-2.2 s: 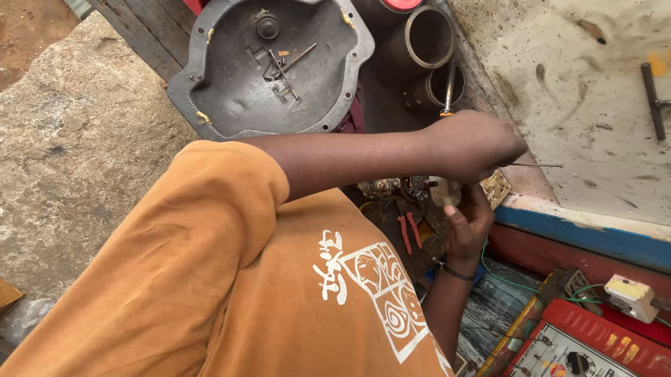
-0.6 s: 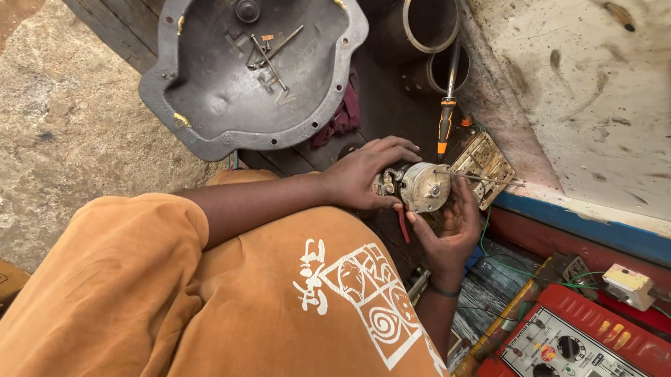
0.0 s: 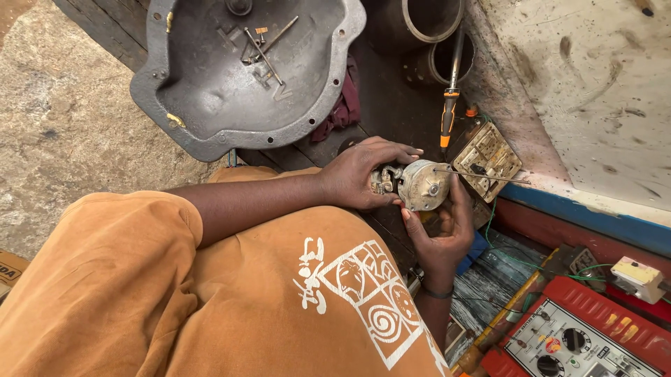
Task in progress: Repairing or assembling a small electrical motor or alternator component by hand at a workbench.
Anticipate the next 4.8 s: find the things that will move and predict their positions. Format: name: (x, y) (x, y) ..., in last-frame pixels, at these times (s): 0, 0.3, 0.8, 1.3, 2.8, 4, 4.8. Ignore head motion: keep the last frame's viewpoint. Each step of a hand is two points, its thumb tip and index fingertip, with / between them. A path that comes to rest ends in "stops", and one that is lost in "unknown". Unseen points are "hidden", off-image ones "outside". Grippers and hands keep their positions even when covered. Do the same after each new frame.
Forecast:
starter motor body: (387, 179) (388, 177) (390, 177) (390, 178) (401, 179) (415, 178) (413, 177)
long thin through bolt: (482, 176) (483, 175) (497, 170) (498, 167) (495, 177) (485, 167) (486, 167)
left hand: (397, 204)/(413, 161) (398, 204)/(416, 157) (399, 201)/(418, 156) (399, 200)/(417, 157) (429, 185)/(421, 161) (427, 179)/(421, 155) (422, 177)/(419, 155)
right hand: (406, 208)/(454, 175) (404, 207)/(461, 160) (406, 207)/(453, 164) (406, 205)/(452, 164) (405, 210)/(458, 168) (417, 207)/(471, 170) (417, 206)/(473, 169)

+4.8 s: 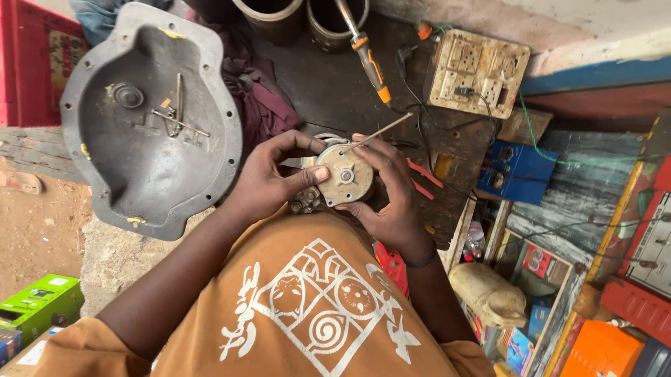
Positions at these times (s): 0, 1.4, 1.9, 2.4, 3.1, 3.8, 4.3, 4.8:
round metal motor end cap: (344, 174) (356, 170) (362, 167) (360, 167) (359, 162) (356, 172) stops
starter motor body: (312, 180) (334, 177) (334, 178) (333, 177) (327, 176) (325, 183) stops
long thin through bolt: (377, 133) (403, 129) (411, 125) (407, 128) (391, 124) (396, 144) (394, 151) (398, 142)
left hand: (325, 175)/(323, 153) (332, 179)/(326, 166) (332, 170)/(329, 153) (338, 160)/(333, 157) (351, 158)/(327, 163) (358, 212)/(360, 142) stops
right hand: (332, 205)/(356, 146) (338, 202)/(375, 130) (345, 202)/(368, 138) (341, 200)/(365, 137) (339, 198)/(360, 133) (343, 192)/(374, 140) (340, 188)/(381, 131) (340, 192)/(378, 140)

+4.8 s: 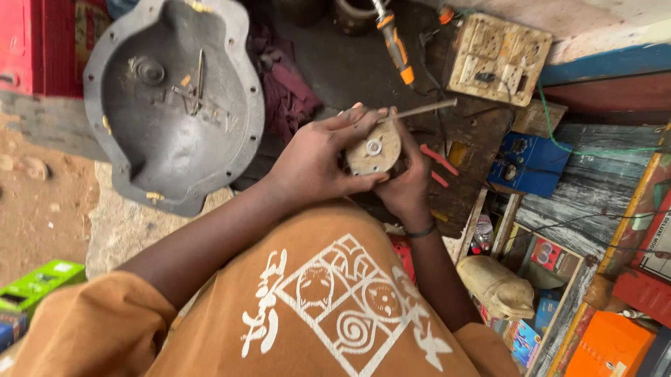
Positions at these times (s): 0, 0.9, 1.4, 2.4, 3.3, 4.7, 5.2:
round metal motor end cap: (373, 148) (375, 142) (374, 142) (379, 130) (373, 118) (381, 90) (381, 92)
starter motor body: (344, 157) hidden hidden hidden (313, 112) (342, 119) (338, 122)
long thin through bolt: (416, 111) (410, 101) (410, 97) (420, 80) (401, 82) (416, 23) (420, 25)
left hand: (377, 183)/(378, 107) (390, 175)/(376, 101) (383, 180)/(377, 107) (389, 163)/(375, 90) (366, 148)/(360, 82) (368, 147)/(343, 80) (364, 149)/(336, 77)
right hand: (356, 166)/(396, 111) (358, 162)/(385, 114) (358, 165)/(385, 112) (503, 99)/(461, 24) (351, 141)/(380, 72) (374, 104)/(388, 63) (371, 101)/(391, 61)

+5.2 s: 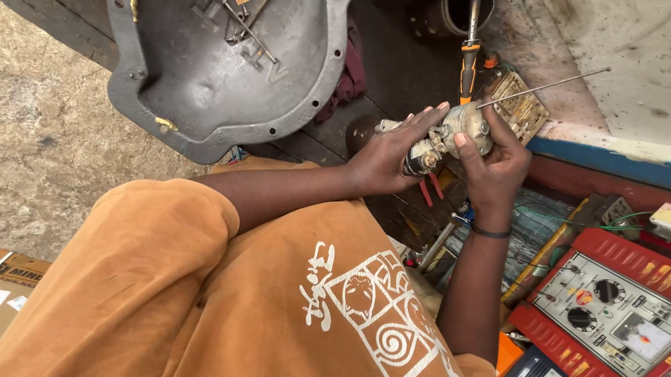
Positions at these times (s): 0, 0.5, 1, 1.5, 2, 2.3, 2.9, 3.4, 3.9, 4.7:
round metal motor end cap: (468, 129) (469, 127) (475, 134) (478, 160) (489, 175) (494, 173) (494, 172) (494, 172) (530, 165) (518, 110)
starter motor body: (425, 149) (425, 144) (435, 152) (436, 169) hidden hidden hidden hidden (483, 178) (483, 178)
long thin through bolt: (543, 87) (540, 82) (546, 87) (562, 136) (522, 158) (509, 177) (549, 181) (554, 194) (549, 184) (556, 189)
left hand: (428, 176)/(442, 103) (427, 169)/(445, 103) (440, 182)/(452, 111) (449, 204)/(473, 128) (475, 210)/(507, 146) (481, 207)/(508, 145) (477, 204)/(507, 145) (483, 206)/(512, 139) (522, 208)/(534, 129) (526, 85)/(529, 97)
right hand: (458, 135)/(488, 101) (446, 150)/(487, 94) (476, 116)/(490, 111) (502, 140)/(504, 130) (569, 157)/(548, 159) (546, 170)/(526, 169) (558, 176)/(550, 175) (572, 196)/(560, 187) (560, 187)/(548, 179) (557, 191)/(539, 180)

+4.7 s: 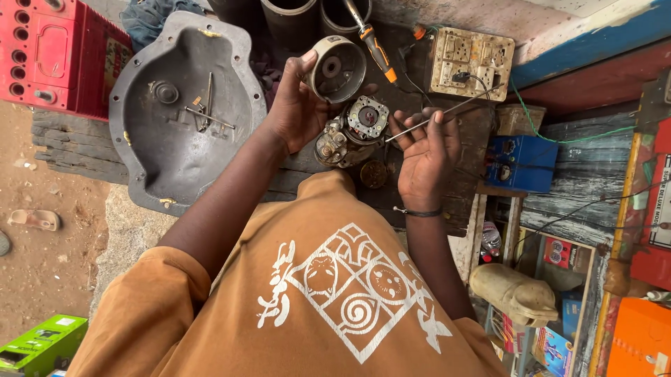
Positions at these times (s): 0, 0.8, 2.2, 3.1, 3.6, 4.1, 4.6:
round metal motor end cap: (338, 69) (355, 82) (322, 84) (328, 86) (333, 88) (346, 81) (382, 55)
starter motor body: (355, 130) (355, 130) (354, 124) (370, 132) stops
long thin through bolt: (442, 113) (442, 117) hidden (361, 115) (404, 144) (443, 171) (446, 165)
left hand: (303, 51)/(356, 58) (356, 101)/(351, 66) (330, 94)/(308, 68) (341, 102)/(316, 73) (348, 108)/(317, 73) (358, 99)/(331, 66) (377, 69)/(371, 64)
right hand: (441, 114)/(426, 114) (441, 119)/(430, 118) (369, 130)/(380, 105) (377, 125)/(381, 124) (393, 126)/(392, 123) (445, 170)/(439, 162) (432, 151)/(428, 147)

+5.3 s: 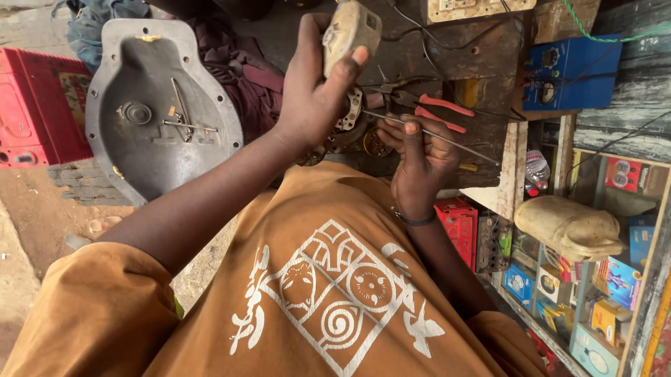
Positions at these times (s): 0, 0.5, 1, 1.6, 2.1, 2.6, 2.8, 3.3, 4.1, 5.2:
round metal motor end cap: (352, 37) (356, 34) (251, 79) (253, 122) (285, 99) (289, 102) (290, 102) (267, 98) (290, 119) (296, 121)
starter motor body: (347, 115) (347, 115) (347, 115) (347, 115) (323, 109) (328, 106) (325, 103) (319, 100) (339, 107) (342, 96)
long thin through bolt: (432, 135) (436, 130) (450, 139) (431, 133) hidden hidden hidden hidden hidden hidden
left hand: (360, 57)/(336, 24) (361, 48)/(341, 24) (249, 88)/(254, 65) (256, 142)/(251, 101) (281, 122)/(286, 76) (283, 128)/(294, 76) (287, 128)/(290, 74) (256, 121)/(276, 67) (283, 144)/(293, 96) (299, 146)/(295, 93)
right hand: (412, 122)/(407, 117) (417, 118)/(411, 114) (420, 135)/(415, 128) (395, 138)/(402, 125) (325, 128)/(333, 81) (327, 126)/(337, 83) (329, 123)/(335, 80) (324, 119)/(330, 72) (348, 125)/(346, 82) (353, 111)/(339, 72)

